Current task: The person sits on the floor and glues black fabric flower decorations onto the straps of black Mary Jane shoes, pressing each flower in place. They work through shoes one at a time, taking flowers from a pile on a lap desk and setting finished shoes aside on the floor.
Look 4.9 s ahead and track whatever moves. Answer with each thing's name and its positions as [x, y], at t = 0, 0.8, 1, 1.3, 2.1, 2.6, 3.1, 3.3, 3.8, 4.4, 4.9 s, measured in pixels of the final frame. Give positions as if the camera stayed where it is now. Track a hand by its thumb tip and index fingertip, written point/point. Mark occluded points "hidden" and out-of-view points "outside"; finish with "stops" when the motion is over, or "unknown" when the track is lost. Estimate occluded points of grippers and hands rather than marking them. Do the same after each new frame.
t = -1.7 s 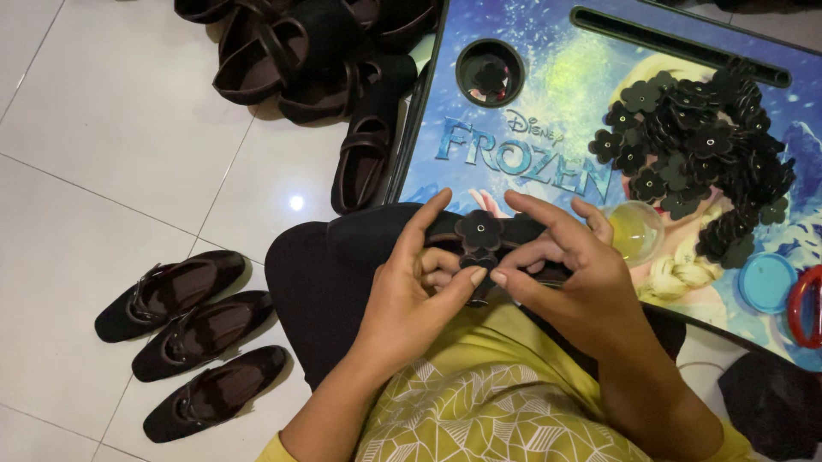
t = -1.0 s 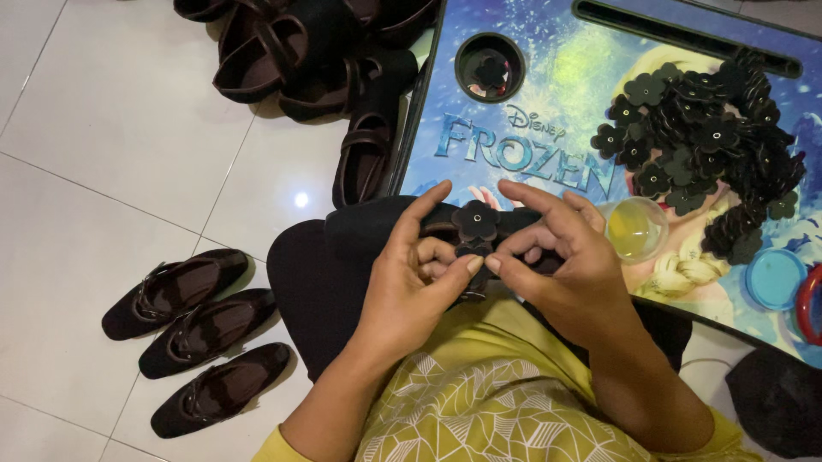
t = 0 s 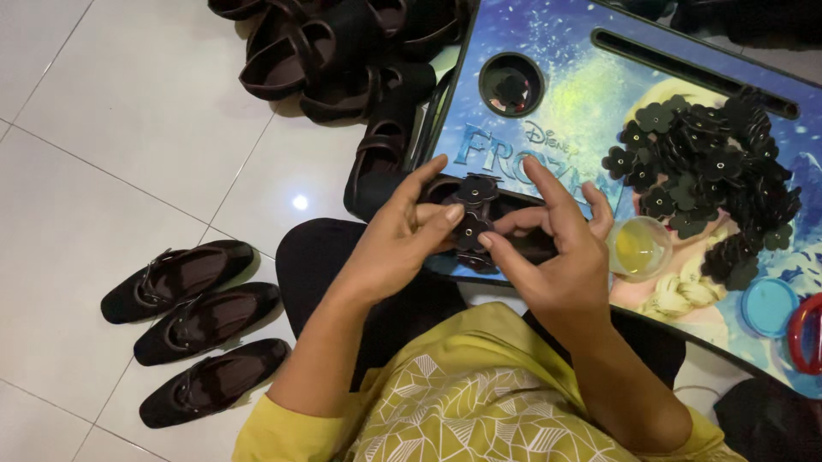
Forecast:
black Mary Jane shoe with flowers: [462, 221] [481, 212] [476, 205] [473, 201] [472, 200] [470, 213] [467, 217] [467, 215] [471, 216] [477, 232] [496, 208]
left hand: [454, 211]/[441, 162] [451, 142]/[445, 117] [475, 149]/[447, 109] [489, 182]/[456, 109] [486, 201]/[458, 118] [470, 231]/[440, 145] [471, 236]/[447, 161] [474, 239]/[447, 161] [475, 238]/[444, 158] [469, 170]/[461, 122] [541, 126]/[541, 105]
right hand: [485, 246]/[527, 166] [527, 208]/[580, 140] [524, 194]/[574, 127] [516, 189]/[570, 120] [509, 193]/[562, 129] [486, 240]/[540, 163] [499, 212]/[483, 170] [476, 217]/[461, 172] [496, 204]/[508, 122] [512, 245]/[596, 118] [515, 251]/[644, 149]

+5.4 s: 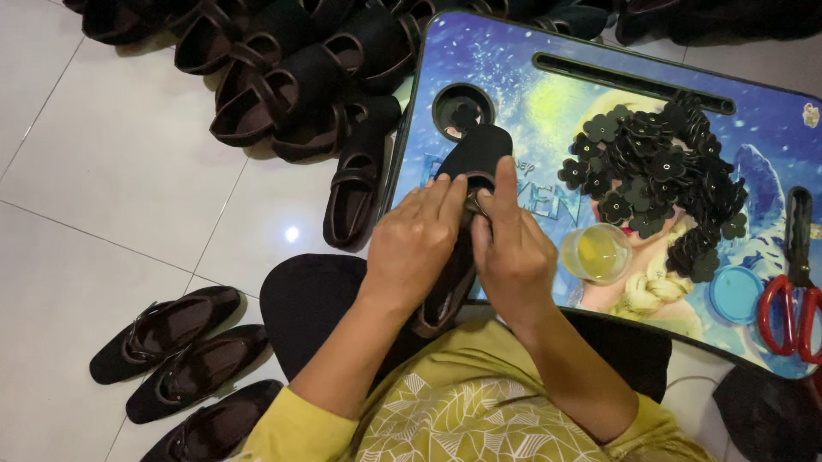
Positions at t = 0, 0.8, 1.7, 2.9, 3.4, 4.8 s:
black Mary Jane shoe with flowers: [460, 228] [465, 200] [294, 196] [147, 271] stops
plain black Mary Jane shoe: [358, 173] [358, 173] [358, 173] [352, 170] [272, 142] [476, 176]
left hand: [451, 211]/[459, 174] [447, 228]/[405, 167] [317, 221]/[303, 207] [352, 208]/[348, 193] [250, 191]/[219, 182] [494, 270]/[494, 257]
right hand: [479, 213]/[516, 160] [497, 203]/[555, 142] [415, 229]/[482, 139] [632, 292]/[749, 282] [638, 211]/[732, 156] [539, 297]/[572, 257]

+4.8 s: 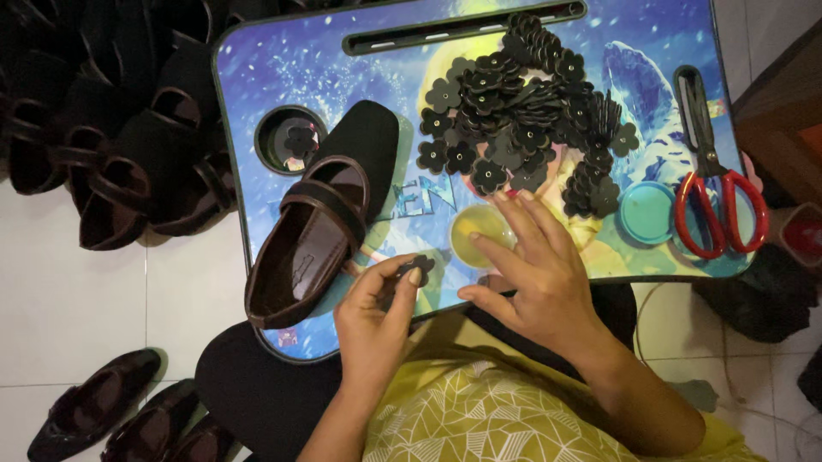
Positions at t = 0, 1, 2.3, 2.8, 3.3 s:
black fabric flower: [414, 269] [446, 273] [419, 275] [422, 266] [452, 285]
left hand: [413, 277]/[410, 261] [432, 284]/[421, 237] [403, 282]/[403, 257] [409, 283]/[399, 242] [435, 300]/[423, 246]
right hand: [462, 290]/[478, 238] [484, 294]/[467, 272] [475, 283]/[489, 241] [484, 313]/[500, 282] [485, 301]/[457, 281]

